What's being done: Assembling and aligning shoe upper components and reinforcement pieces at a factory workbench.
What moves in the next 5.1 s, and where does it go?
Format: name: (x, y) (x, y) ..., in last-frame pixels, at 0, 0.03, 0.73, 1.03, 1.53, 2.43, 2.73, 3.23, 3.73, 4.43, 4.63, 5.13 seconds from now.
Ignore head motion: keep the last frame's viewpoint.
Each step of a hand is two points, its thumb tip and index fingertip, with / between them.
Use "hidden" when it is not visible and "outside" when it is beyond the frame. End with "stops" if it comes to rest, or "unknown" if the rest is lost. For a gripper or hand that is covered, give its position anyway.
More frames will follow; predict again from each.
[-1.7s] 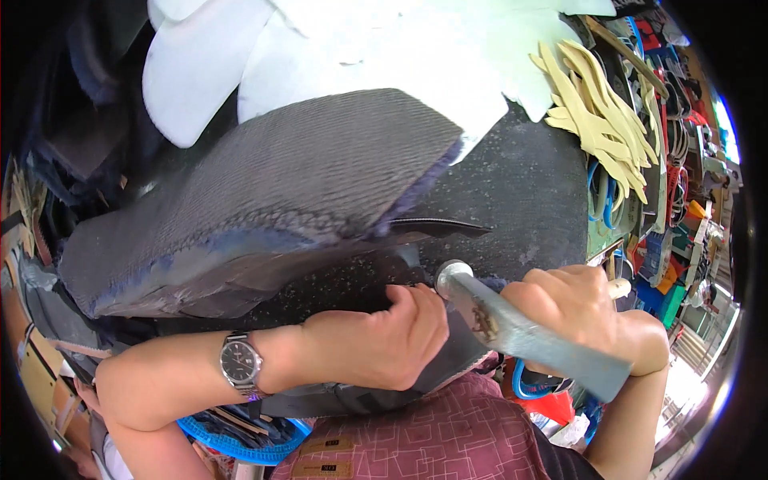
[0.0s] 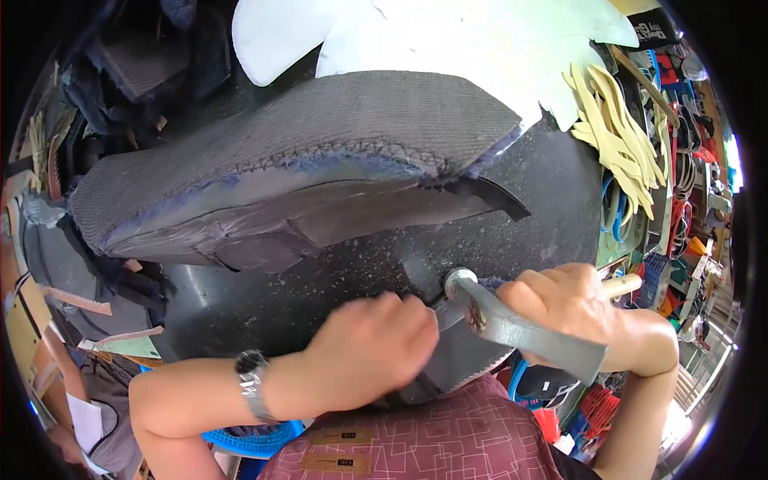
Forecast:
metal hammer with wooden handle: (506, 324) (504, 327) (466, 371) (467, 367) (460, 374) (502, 346) (495, 349) (482, 362) (471, 373) (517, 324) (493, 354) (479, 365)
dark gray shoe upper with tan strip: (414, 366) (423, 368) (412, 375) (397, 382) (413, 377) (447, 360) (430, 372) (433, 375) (438, 373) (467, 334) (482, 317) (452, 360)
left hand: (414, 339)/(418, 316) (412, 339)/(416, 319) (376, 373)/(380, 341) (370, 360)/(368, 339) (370, 367)/(375, 347) (415, 338)/(421, 313) (403, 351)/(400, 336) (384, 355)/(400, 332) (390, 363)/(391, 338) (420, 332)/(427, 311) (412, 331)/(422, 310) (382, 360)/(393, 334)
right hand: (511, 327)/(515, 307) (508, 331)/(513, 312) (483, 361)/(479, 342) (470, 366)/(464, 346) (466, 366)/(459, 346) (512, 336)/(512, 311) (503, 346)/(507, 327) (489, 354)/(490, 331) (485, 361)/(476, 338) (520, 338)/(517, 310) (506, 337)/(511, 321) (493, 348)/(497, 334)

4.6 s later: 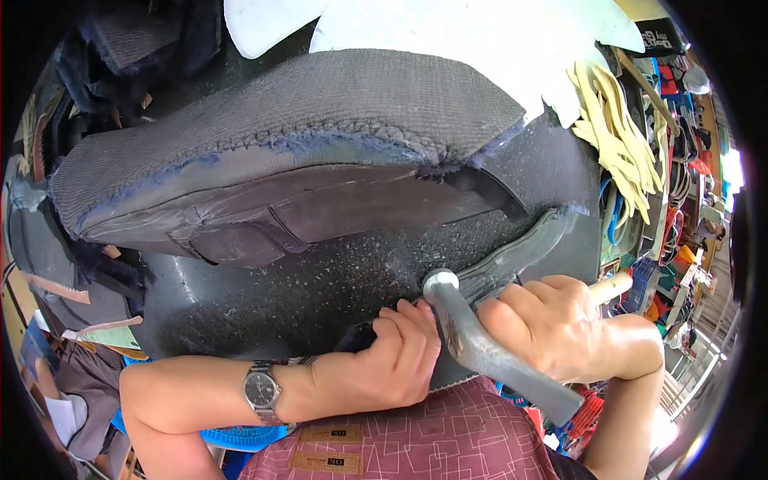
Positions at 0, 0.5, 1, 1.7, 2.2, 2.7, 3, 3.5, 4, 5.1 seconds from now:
metal hammer with wooden handle: (486, 353) (471, 364) (467, 369) (458, 369) (444, 375) (507, 332) (723, 284) (338, 171) (342, 220) (51, 226)
dark gray shoe upper with tan strip: (474, 314) (440, 358) (433, 354) (459, 333) (466, 319) (443, 337) (153, 106) (120, 115) stops
dark gray shoe upper with tan strip: (48, 246) (48, 246) (48, 246) (48, 246) (48, 246) (48, 246) (48, 246) (52, 234) (51, 368) hidden
dark gray shoe upper with tan strip: (90, 306) (90, 306) (90, 306) (90, 306) (90, 306) (90, 306) (90, 306) (90, 306) hidden (49, 280)
left hand: (401, 325)/(413, 305) (370, 355)/(381, 328) (359, 364)/(370, 338) (372, 350)/(372, 341) (370, 345)/(382, 333) (410, 365)/(398, 336) (73, 170)/(49, 91) (56, 195)/(45, 152) unknown
right hand: (500, 336)/(506, 319) (486, 346)/(491, 332) (469, 360)/(469, 338) (458, 366)/(462, 347) (466, 363)/(459, 347) (490, 353)/(505, 326) (662, 306)/(711, 242) (319, 149)/(298, 128) (334, 208)/(319, 193) (59, 245)/(62, 222)

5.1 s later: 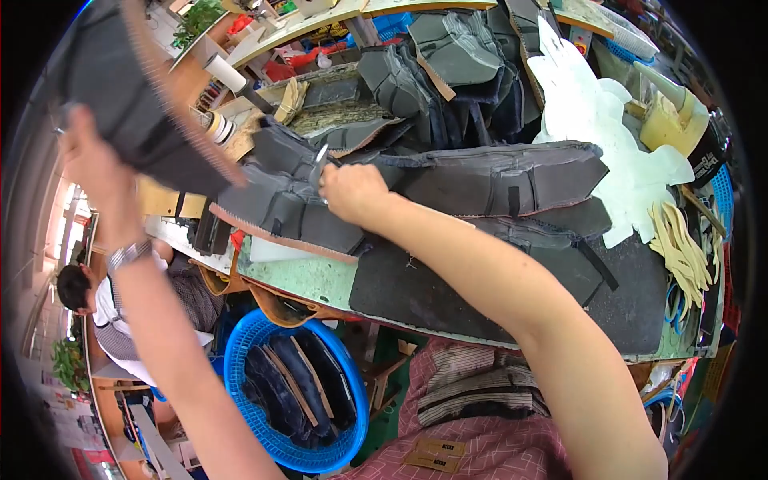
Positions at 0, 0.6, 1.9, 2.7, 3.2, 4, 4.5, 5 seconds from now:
metal hammer with wooden handle: (324, 178) (627, 316) (619, 362) (614, 353) (624, 352) (588, 368) (594, 370) (578, 374)
dark gray shoe upper with tan strip: (138, 102) (540, 362) (542, 377) (538, 358) (577, 372) (554, 380) (550, 378) (546, 381)
dark gray shoe upper with tan strip: (288, 204) (303, 217) stops
left hand: (92, 96)/(103, 101) (566, 347)/(561, 334) (564, 335)/(568, 327) (571, 345)/(573, 333) (564, 349)/(570, 335) (535, 358)/(543, 346) (520, 362)/(533, 339) (523, 358)/(529, 342)
right hand: (324, 193)/(332, 184) (598, 331)/(598, 316) (615, 367)/(621, 349) (617, 357)/(623, 337) (618, 355)/(623, 335) (595, 365)/(601, 349) (587, 372)/(590, 349) (583, 373)/(584, 352)

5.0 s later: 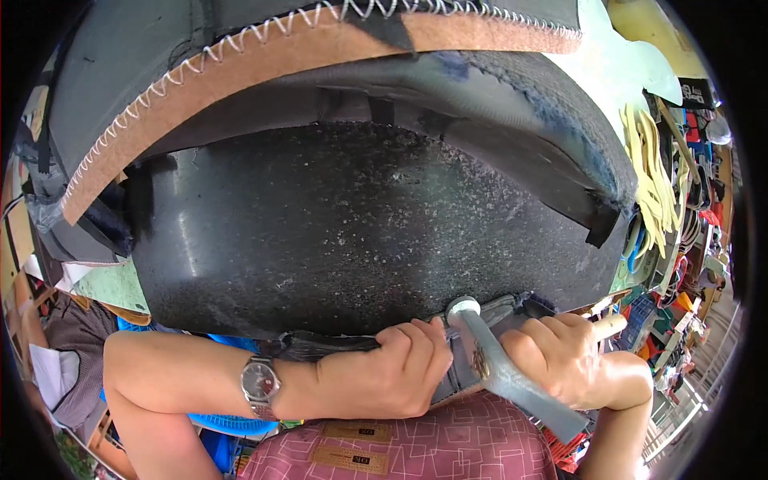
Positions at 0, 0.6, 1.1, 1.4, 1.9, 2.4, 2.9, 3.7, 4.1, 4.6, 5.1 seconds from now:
metal hammer with wooden handle: (504, 374) (489, 373) (467, 394) (459, 395) (456, 386) (544, 337) (506, 358) (480, 371) (483, 373) (482, 373) (484, 360)
dark gray shoe upper with tan strip: (456, 366) (428, 373) (416, 373) (401, 374) (404, 374) (470, 348) (459, 355) (429, 360) (428, 365) (445, 352) (442, 361)
left hand: (417, 344)/(424, 322) (376, 364)/(390, 339) (360, 357)/(370, 331) (353, 357)/(362, 333) (364, 359)/(371, 337) (430, 339)/(441, 317) (404, 341)/(404, 331) (380, 341)/(388, 316) (390, 348)/(390, 331) (394, 342)/(393, 331) (393, 343)/(375, 339)
right hand: (512, 367)/(515, 344) (497, 376)/(497, 353) (482, 381)/(482, 358) (471, 381)/(470, 363) (465, 371)/(461, 351) (535, 347)/(540, 323) (509, 352)/(519, 335) (479, 368)/(483, 343) (475, 366)/(483, 345) (489, 362)/(481, 335) (488, 359)/(483, 339)

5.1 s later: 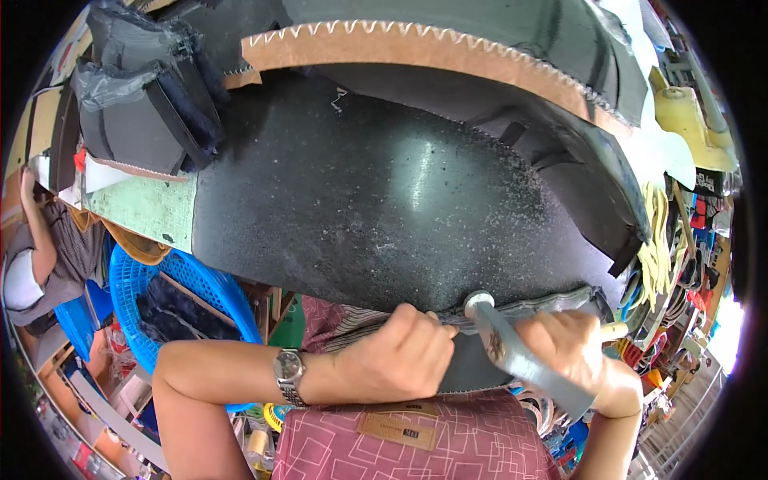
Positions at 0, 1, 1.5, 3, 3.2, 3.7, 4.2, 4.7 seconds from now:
metal hammer with wooden handle: (518, 355) (615, 61) (152, 52) (540, 369) (539, 371) (572, 335) (580, 326) (590, 332)
dark gray shoe upper with tan strip: (480, 354) outside outside stops
dark gray shoe upper with tan strip: (150, 84) (150, 84) (129, 88) (511, 329) (511, 329) (481, 320) (490, 346) (526, 331)
dark gray shoe upper with ribbed lining: (540, 144) (540, 144) (540, 144) (488, 128) (448, 165) stops
left hand: (439, 332)/(425, 325) (141, 89)/(143, 47) (125, 96)/(108, 77) (495, 171)/(555, 150) (502, 250)/(543, 208) (531, 274)/(537, 265) (522, 288)/(527, 279) (517, 304)/(527, 285)
right hand: (520, 357)/(523, 336) (577, 42)/(605, 37) (131, 61)/(139, 54) (540, 367)/(550, 352) (539, 369)/(548, 354) (566, 343)/(582, 325) (582, 331)/(598, 315) (586, 328)/(601, 316)

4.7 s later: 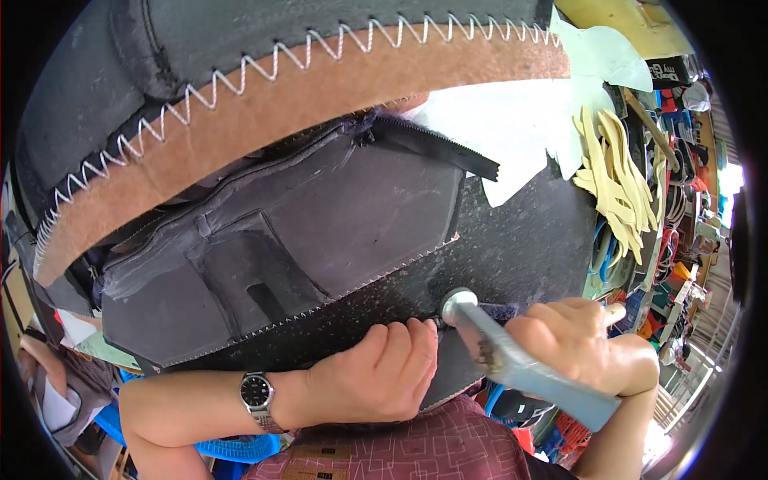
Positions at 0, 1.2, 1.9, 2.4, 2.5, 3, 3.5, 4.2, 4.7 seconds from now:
metal hammer with wooden handle: (516, 364) (467, 391) (444, 399) (435, 410) (439, 417) (516, 373) (467, 413) (454, 413) (451, 409)
dark gray shoe upper with tan strip: (444, 366) (402, 390) (397, 395) (395, 393) (394, 395) (434, 397) (444, 372) (410, 394) (411, 391)
left hand: (415, 349)/(419, 327) (374, 383)/(381, 355) (346, 387)/(362, 366) (354, 390)/(352, 375) (355, 391)/(352, 373) (418, 364)/(414, 357) (387, 385)/(391, 366) (357, 389)/(366, 370) (368, 393)/(368, 377)
right hand: (514, 356)/(527, 344) (474, 380)/(487, 374) (455, 393)/(459, 381) (444, 398)/(442, 382) (442, 399)/(441, 387) (501, 384)/(497, 363) (484, 395)/(494, 390) (465, 397)/(464, 384) (452, 402)/(450, 386)

